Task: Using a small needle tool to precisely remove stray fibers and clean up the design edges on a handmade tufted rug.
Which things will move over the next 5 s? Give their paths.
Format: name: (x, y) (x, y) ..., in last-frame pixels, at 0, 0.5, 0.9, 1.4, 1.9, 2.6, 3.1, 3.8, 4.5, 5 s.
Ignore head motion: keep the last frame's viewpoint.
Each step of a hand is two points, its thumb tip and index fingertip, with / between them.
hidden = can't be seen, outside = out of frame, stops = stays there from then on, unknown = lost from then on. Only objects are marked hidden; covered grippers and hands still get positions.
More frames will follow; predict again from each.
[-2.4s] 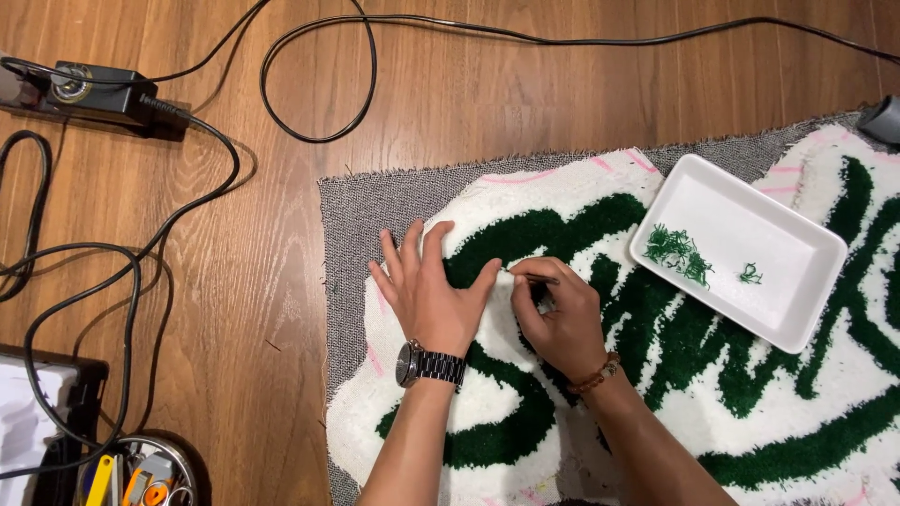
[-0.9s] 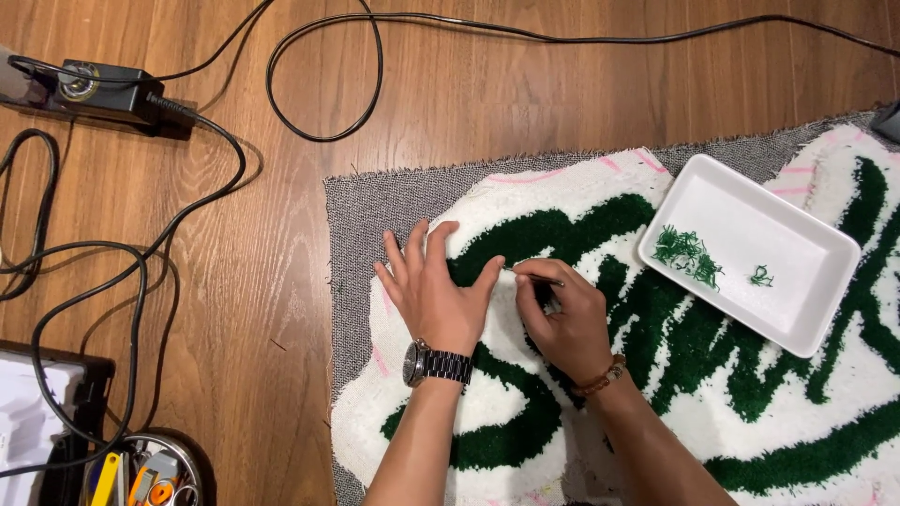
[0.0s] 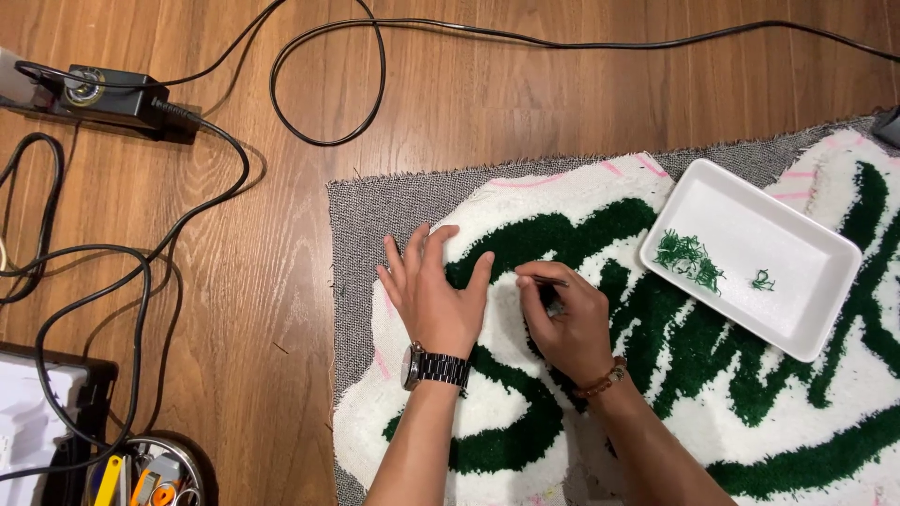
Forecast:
metal tweezers: (541, 280) (540, 281) (567, 275) (556, 277) (741, 302) (729, 334) (688, 360) (669, 351) (608, 338) (491, 298)
left hand: (494, 257)/(457, 231) (492, 259)/(457, 231) (482, 255)/(454, 232) (444, 256)/(439, 236) (603, 395)/(549, 323) (632, 465)/(614, 380) (534, 323)/(480, 259) (496, 302)/(441, 237) (455, 338)/(408, 265) (457, 342)/(445, 267)
right hand: (529, 277)/(518, 272) (525, 278)/(516, 274) (563, 258)/(544, 279) (529, 281)/(526, 282) (714, 295)/(709, 311) (702, 326)/(693, 329) (669, 346)/(648, 356) (652, 350)/(632, 359) (637, 311)/(592, 323) (474, 308)/(466, 295)

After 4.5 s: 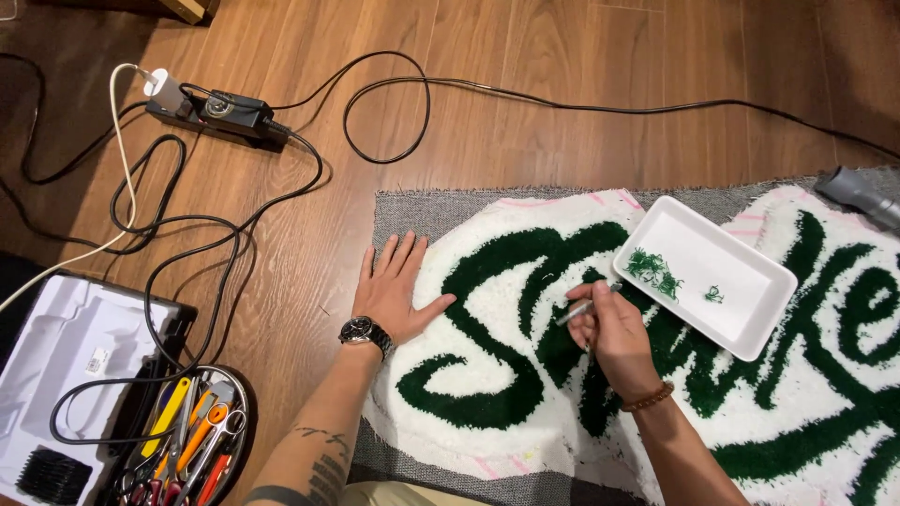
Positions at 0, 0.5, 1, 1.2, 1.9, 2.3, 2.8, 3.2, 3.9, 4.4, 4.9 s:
metal tweezers: (581, 308) (486, 261) (482, 253) (495, 247) (483, 249) (479, 250) (483, 250) (476, 254) (484, 255) stops
left hand: (454, 297)/(423, 240) (455, 296)/(452, 241) (455, 292)/(452, 236) stops
right hand: (605, 284)/(569, 297) (471, 268)/(466, 258) (470, 257)/(461, 253) (480, 250)/(472, 246) (472, 251)/(465, 247) (472, 252)/(463, 249) (473, 249)/(465, 245) (465, 255)/(458, 251) (476, 254)/(465, 252) stops

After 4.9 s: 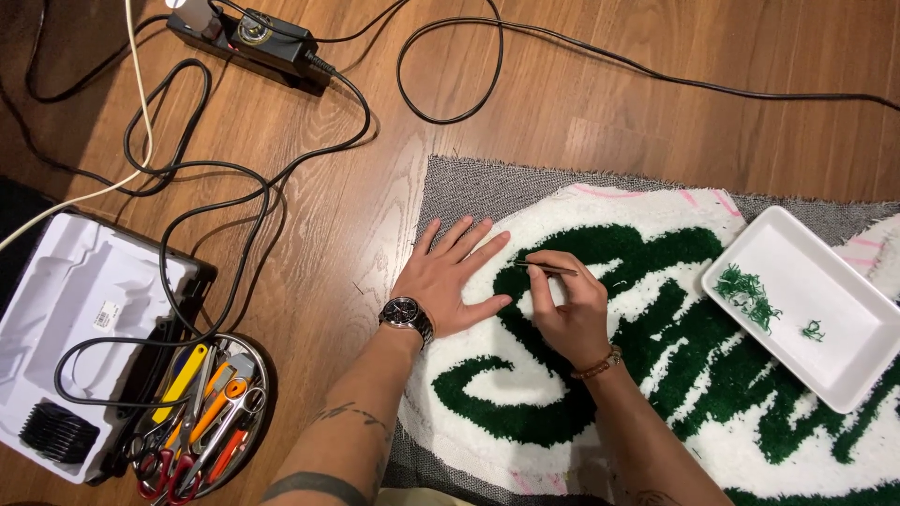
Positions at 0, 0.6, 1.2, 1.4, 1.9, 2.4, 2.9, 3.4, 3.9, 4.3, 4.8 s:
left hand: (508, 303)/(508, 234) (508, 304)/(508, 235) (506, 303)/(509, 263) stops

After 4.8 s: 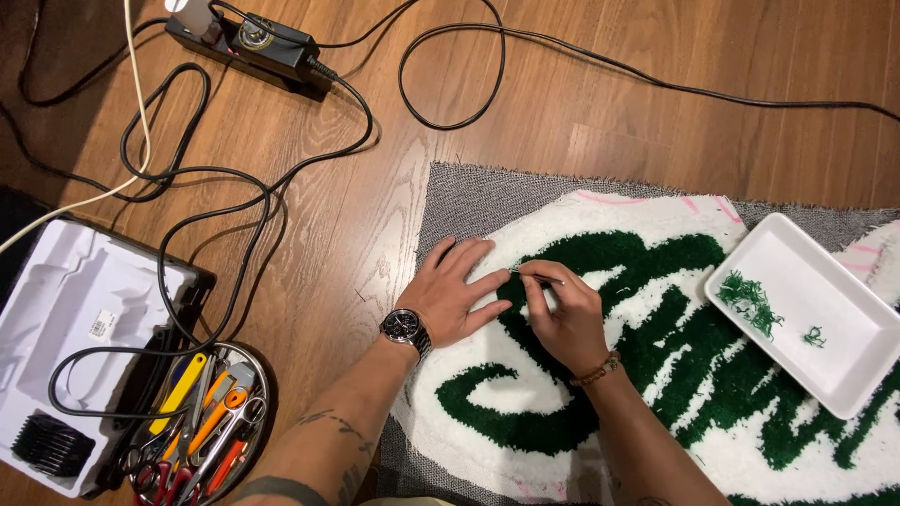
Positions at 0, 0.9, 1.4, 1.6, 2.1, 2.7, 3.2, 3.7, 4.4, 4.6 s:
metal tweezers: (539, 277) (553, 276) (547, 277) (543, 276) (545, 275) (541, 276) (558, 273) (560, 272) (542, 275) (543, 274)
right hand: (531, 275)/(522, 271) (544, 275)/(535, 271) (536, 276)/(529, 271) (534, 273)/(526, 268) (536, 273)/(529, 267) (532, 276)/(523, 272) (546, 271)/(539, 268) (546, 272)/(541, 269) (531, 276)/(528, 268) (532, 274)/(529, 268)

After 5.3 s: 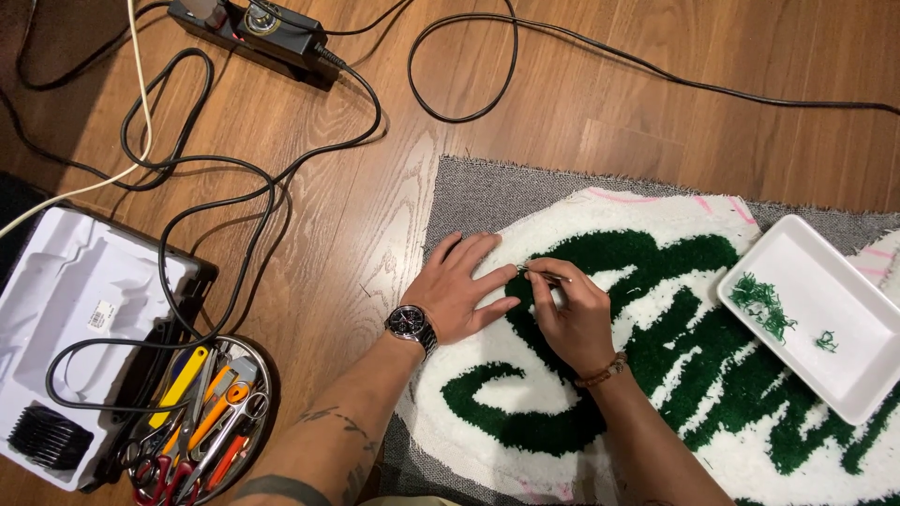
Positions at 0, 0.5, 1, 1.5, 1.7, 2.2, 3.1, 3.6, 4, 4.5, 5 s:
metal tweezers: (544, 274) (544, 274) (556, 273) (568, 271) (574, 271) (583, 259) (582, 255) (570, 265) (566, 270) (507, 291) hidden
left hand: (513, 302)/(517, 267) (512, 301)/(518, 265) (514, 302)/(515, 267) (515, 304)/(523, 256) (517, 310)/(513, 244) (520, 267)/(493, 256) (502, 267)/(497, 257) (488, 260)/(488, 250) (482, 266)/(478, 250) stops
right hand: (537, 274)/(533, 268) (537, 275)/(532, 271) (547, 273)/(542, 269) (552, 270)/(551, 268) (556, 272)/(557, 263) (565, 258)/(572, 251) (578, 253)/(567, 256) (543, 286)/(564, 294) (533, 264)/(566, 285) (495, 293)/(515, 306) (522, 310)/(556, 320)

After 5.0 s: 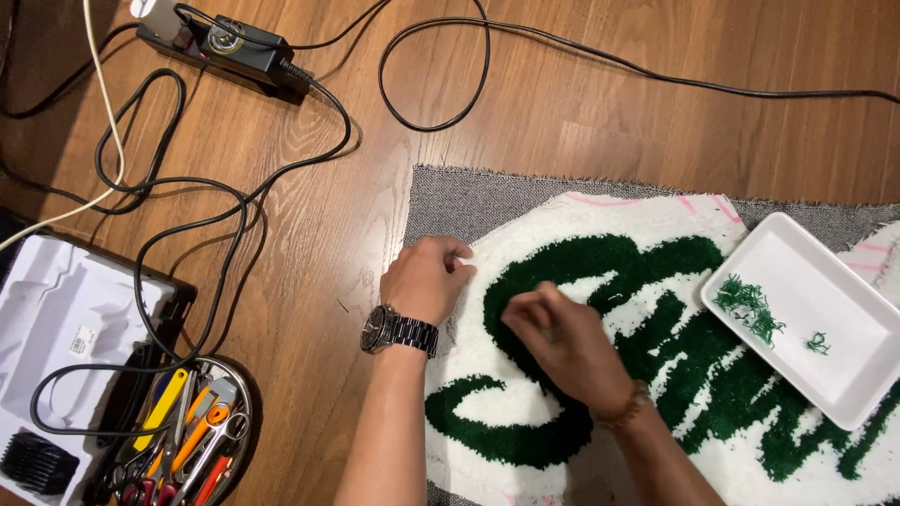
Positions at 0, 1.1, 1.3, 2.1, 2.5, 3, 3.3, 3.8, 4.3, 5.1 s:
metal tweezers: hidden (671, 296) (554, 278) (523, 278) (525, 280) (531, 277) (538, 272) (529, 280) (535, 277) (528, 283)
left hand: (466, 276)/(466, 261) (489, 275)/(473, 261) stops
right hand: (511, 317)/(544, 328) (692, 276)/(644, 288) (549, 269)/(532, 277) (511, 283)/(501, 280) (511, 282)/(502, 279) (517, 281)/(508, 279) (522, 279)/(514, 275) (513, 283)/(505, 277) stops

